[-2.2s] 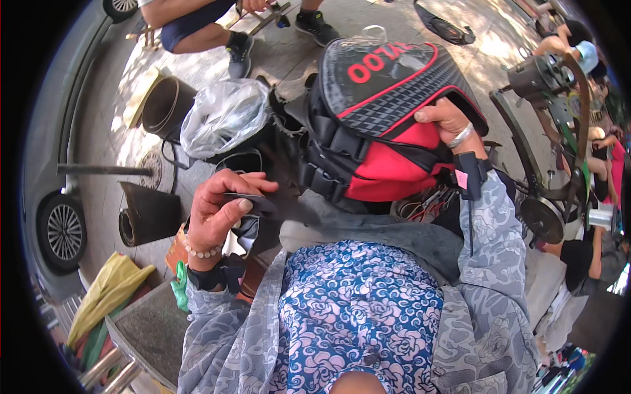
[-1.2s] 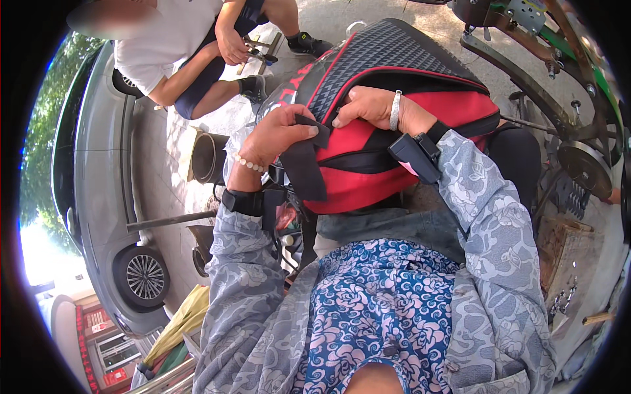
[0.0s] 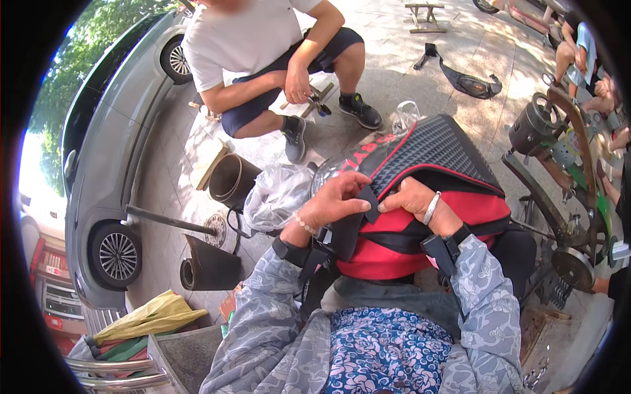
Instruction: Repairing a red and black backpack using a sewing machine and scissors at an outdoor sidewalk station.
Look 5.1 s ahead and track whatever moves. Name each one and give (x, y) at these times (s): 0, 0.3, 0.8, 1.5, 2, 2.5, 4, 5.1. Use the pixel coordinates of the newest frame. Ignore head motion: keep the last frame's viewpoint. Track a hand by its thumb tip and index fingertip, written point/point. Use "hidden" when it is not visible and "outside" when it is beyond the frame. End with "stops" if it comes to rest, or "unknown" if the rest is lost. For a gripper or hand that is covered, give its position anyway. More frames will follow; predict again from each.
black fabric strip: (350, 227) (353, 238) (341, 239) (377, 239) (380, 236) (362, 235) (312, 216) (358, 241)
scissors with yellow and red handles: hidden hidden hidden hidden hidden hidden (445, 272) (486, 322)
left hand: (368, 206)/(372, 183) (364, 214)/(364, 200) (344, 213)/(344, 208) (361, 205)/(355, 207) (365, 210)/(363, 211) (355, 216)/(356, 215) (310, 204)/(315, 195) (338, 218)/(342, 214)
right hand: (384, 207)/(378, 198) (385, 208)/(378, 197) (382, 195)/(378, 196) (380, 208)/(376, 201) (379, 205)/(377, 201) (367, 200)/(380, 189) (441, 289)/(440, 281) (483, 326)/(489, 316)

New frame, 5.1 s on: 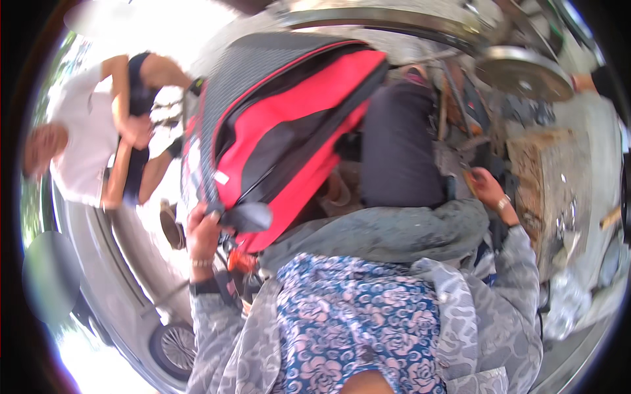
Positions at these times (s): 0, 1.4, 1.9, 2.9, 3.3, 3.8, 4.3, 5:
black fabric strip: (244, 217) (264, 181) (289, 182) (299, 189) (297, 194) (297, 190) (294, 195) (250, 213)
scissors with yellow and red handles: (469, 179) (330, 200) (333, 202) (325, 205) (322, 207) (327, 201) (328, 199) (266, 208)
left hand: (211, 217)/(211, 211) (242, 172)/(236, 157) (278, 175)/(271, 163) (286, 182)/(278, 165) (281, 182)/(272, 166) (281, 181)/(273, 167) (276, 184)/(268, 169) (230, 204)/(234, 201)
right hand: (468, 185)/(469, 171) (319, 231)/(318, 183) (318, 226)/(317, 187) (312, 238)/(310, 188) (311, 241)/(308, 190) (314, 233)/(316, 189) (315, 228)/(317, 192) (261, 235)/(272, 204)

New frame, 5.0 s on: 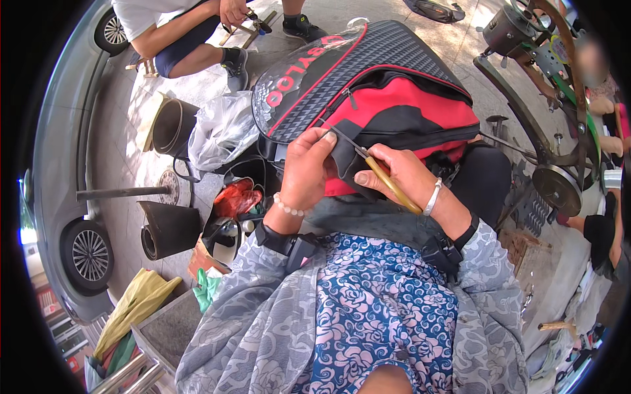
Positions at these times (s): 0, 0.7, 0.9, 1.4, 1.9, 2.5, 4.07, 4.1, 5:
black fabric strip: (346, 156) (343, 163) (328, 171) hidden hidden hidden hidden hidden hidden
small black fabric patch: hidden hidden (343, 126) (343, 126) (337, 125) (329, 123) (327, 115) (328, 116) (403, 184)
scissors with yellow and red handles: (372, 163) (365, 159) (364, 160) (387, 194) (414, 189) (418, 185) (410, 186) (411, 185) (435, 167)
left hand: (331, 134)/(337, 134) (329, 132)/(333, 136) (300, 145)/(305, 145) (224, 193)/(220, 188) (340, 122)/(362, 115) (323, 121)/(324, 118) (324, 111)/(321, 107) (326, 113)/(324, 109) (406, 169)/(410, 168)
right hand: (355, 183)/(370, 163) (353, 176)/(364, 164) (354, 182)/(368, 164) (378, 219)/(381, 181) (396, 209)/(402, 174) (403, 200)/(405, 177) (396, 204)/(397, 175) (397, 204)/(398, 175) (419, 189)/(420, 157)

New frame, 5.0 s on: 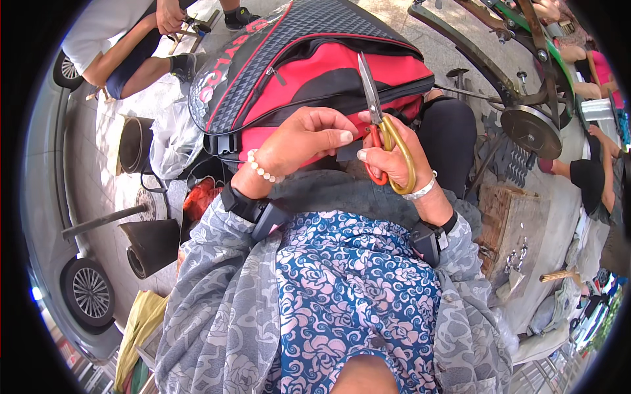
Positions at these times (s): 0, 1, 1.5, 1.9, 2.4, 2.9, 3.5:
small black fabric patch: (348, 151) (355, 108) (338, 106) (343, 113) (348, 114) (348, 114) (369, 123)
scissors with yellow and red handles: (380, 126) (389, 125) (374, 143) (374, 144) (376, 145) (378, 146) (403, 134)
left hand: (347, 134)/(352, 133) (345, 108)/(344, 104) (330, 98)/(327, 102) (339, 106)/(333, 109) (344, 109)/(338, 111) (345, 108)/(339, 112) (359, 116)/(359, 115)
right hand: (364, 153)/(363, 119) (381, 131)/(368, 117) (369, 160)/(358, 132) (367, 163)/(357, 132) (369, 162)/(357, 135) (369, 162)/(360, 139) (376, 153)/(380, 134)

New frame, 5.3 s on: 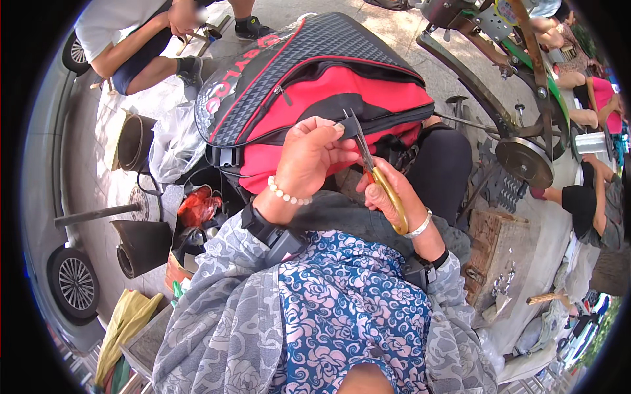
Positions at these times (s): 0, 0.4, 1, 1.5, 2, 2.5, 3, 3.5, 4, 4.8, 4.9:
red and black backpack: (312, 94) (312, 94) (312, 94) (312, 94) (312, 94) (312, 94) (312, 94) (312, 94) (312, 94) (310, 107) (310, 109)
small black fabric patch: (347, 128) (353, 131) (353, 133) (353, 132) (352, 134) (346, 128) (301, 116) (259, 106) (290, 129) (216, 129) (217, 125)
scissors with yellow and red handles: (374, 170) (375, 171) (375, 173) (376, 173) (376, 176) (417, 172) (458, 227) (411, 223) hidden hidden hidden
left hand: (337, 126)/(337, 126) (343, 130)/(342, 128) (344, 132)/(342, 130) (344, 131)/(343, 128) (343, 132)/(342, 131) (332, 126)/(340, 126) (287, 114)/(294, 110) (249, 106)/(252, 104) (274, 121)/(276, 118) (208, 134)/(206, 130) (212, 129)/(212, 126)
right hand: (370, 188)/(357, 160) (372, 186)/(359, 161) (370, 189)/(358, 159) (363, 189)/(362, 171) (359, 189)/(364, 181) (422, 187)/(401, 170) (450, 225)/(453, 226) (402, 226)/(414, 222) (462, 206)/(461, 204) (328, 97)/(320, 83) (328, 100)/(325, 90)

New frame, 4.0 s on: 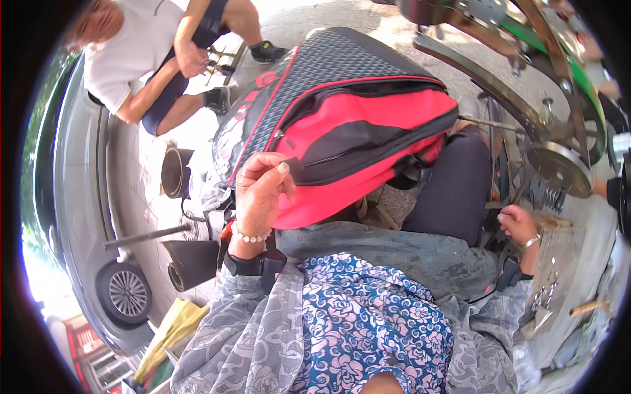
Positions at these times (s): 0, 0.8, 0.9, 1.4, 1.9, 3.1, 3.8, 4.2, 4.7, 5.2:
red and black backpack: (330, 123) (328, 130) (329, 131) (313, 156) (304, 156) (307, 151) (307, 150) (306, 149) (304, 148) (310, 144)
small black fabric patch: (293, 169) (234, 171) (236, 167) (222, 195) (215, 189) (253, 198) (264, 191) (266, 189) (262, 184) (265, 179)
left hand: (277, 164)/(278, 161) (228, 176)/(226, 173) (231, 171)/(231, 168) (218, 198)/(218, 196) (209, 192)/(209, 189) (245, 202)/(245, 199) (259, 192)/(259, 194) (259, 194)/(255, 194) (260, 195)/(212, 199) (258, 194)/(216, 187)
right hand: (498, 218)/(498, 214) (335, 124)/(323, 112) (334, 127)/(329, 119) (327, 177)/(316, 166) (307, 132)/(286, 126) (279, 166)/(277, 167) (272, 182)/(274, 181) (270, 183)/(266, 175) (266, 175)/(261, 170) (271, 170)/(268, 166)

